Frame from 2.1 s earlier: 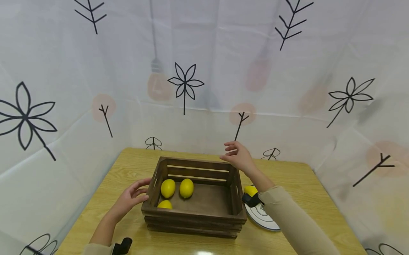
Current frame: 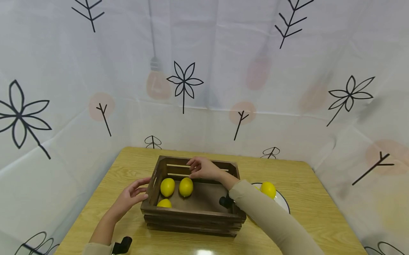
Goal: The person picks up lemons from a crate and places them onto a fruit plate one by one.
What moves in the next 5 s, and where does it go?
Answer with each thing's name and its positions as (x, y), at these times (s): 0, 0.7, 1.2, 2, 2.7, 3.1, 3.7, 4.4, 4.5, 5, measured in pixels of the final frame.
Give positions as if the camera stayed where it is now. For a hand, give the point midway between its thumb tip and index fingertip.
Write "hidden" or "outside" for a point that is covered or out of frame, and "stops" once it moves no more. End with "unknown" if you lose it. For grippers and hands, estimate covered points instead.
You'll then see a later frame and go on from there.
yellow lemon: (186, 187) (186, 187) (187, 191) (187, 197) (180, 183) (179, 174) (184, 167) (199, 160) (201, 159) (214, 159)
right hand: (193, 172) (192, 185) (195, 190) (192, 197) (186, 183) (185, 175) (190, 167) (205, 160) (208, 160) (221, 159)

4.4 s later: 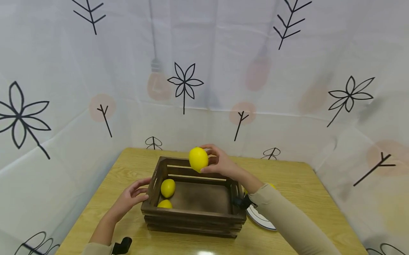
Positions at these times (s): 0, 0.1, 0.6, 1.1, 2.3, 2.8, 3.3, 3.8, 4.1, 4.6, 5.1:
yellow lemon: (198, 159) (201, 159) (213, 159) (223, 161) (243, 172) (253, 179) (262, 188) (271, 196) (276, 198) (278, 204) (277, 203)
right hand: (205, 160) (208, 159) (220, 158) (230, 160) (250, 172) (260, 179) (270, 189) (279, 196) (284, 199) (288, 205) (288, 203)

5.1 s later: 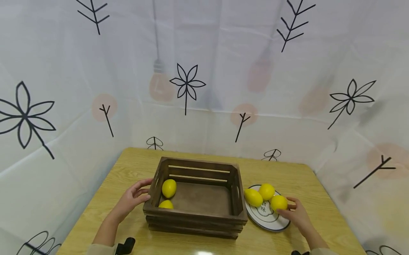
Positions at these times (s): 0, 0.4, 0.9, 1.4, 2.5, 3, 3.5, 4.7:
right hand: (289, 204) (297, 201) (295, 188) (290, 182) (268, 169) (259, 165) (246, 161) (217, 156)

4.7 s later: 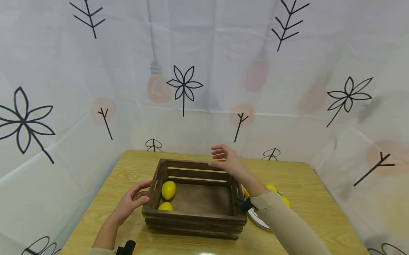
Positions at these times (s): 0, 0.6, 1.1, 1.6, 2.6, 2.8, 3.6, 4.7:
yellow lemon: (168, 190) (168, 190) (168, 190) (168, 190) (174, 193) (180, 195) (172, 191) (174, 173)
right hand: (216, 156) (202, 160) (190, 166) (181, 177) (176, 189) (181, 196) (174, 190) (179, 172)

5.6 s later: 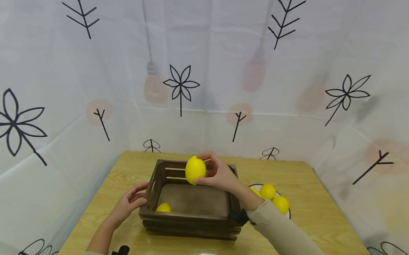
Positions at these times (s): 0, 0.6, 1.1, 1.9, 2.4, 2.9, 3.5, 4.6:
yellow lemon: (196, 171) (216, 172) (236, 172) (252, 179) (259, 185) (260, 191) (259, 203) (258, 212)
right hand: (201, 170) (222, 171) (243, 172) (261, 178) (268, 182) (268, 189) (267, 200) (266, 209)

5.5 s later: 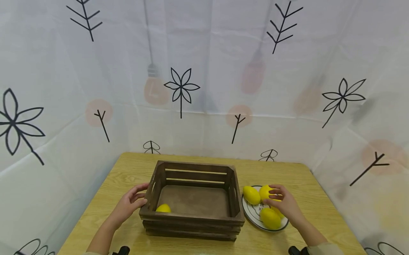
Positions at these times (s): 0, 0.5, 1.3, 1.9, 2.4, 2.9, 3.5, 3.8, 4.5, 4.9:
right hand: (273, 193) (267, 182) (252, 170) (237, 163) (231, 159) (221, 156) (202, 160) (193, 165) (177, 182) (170, 194)

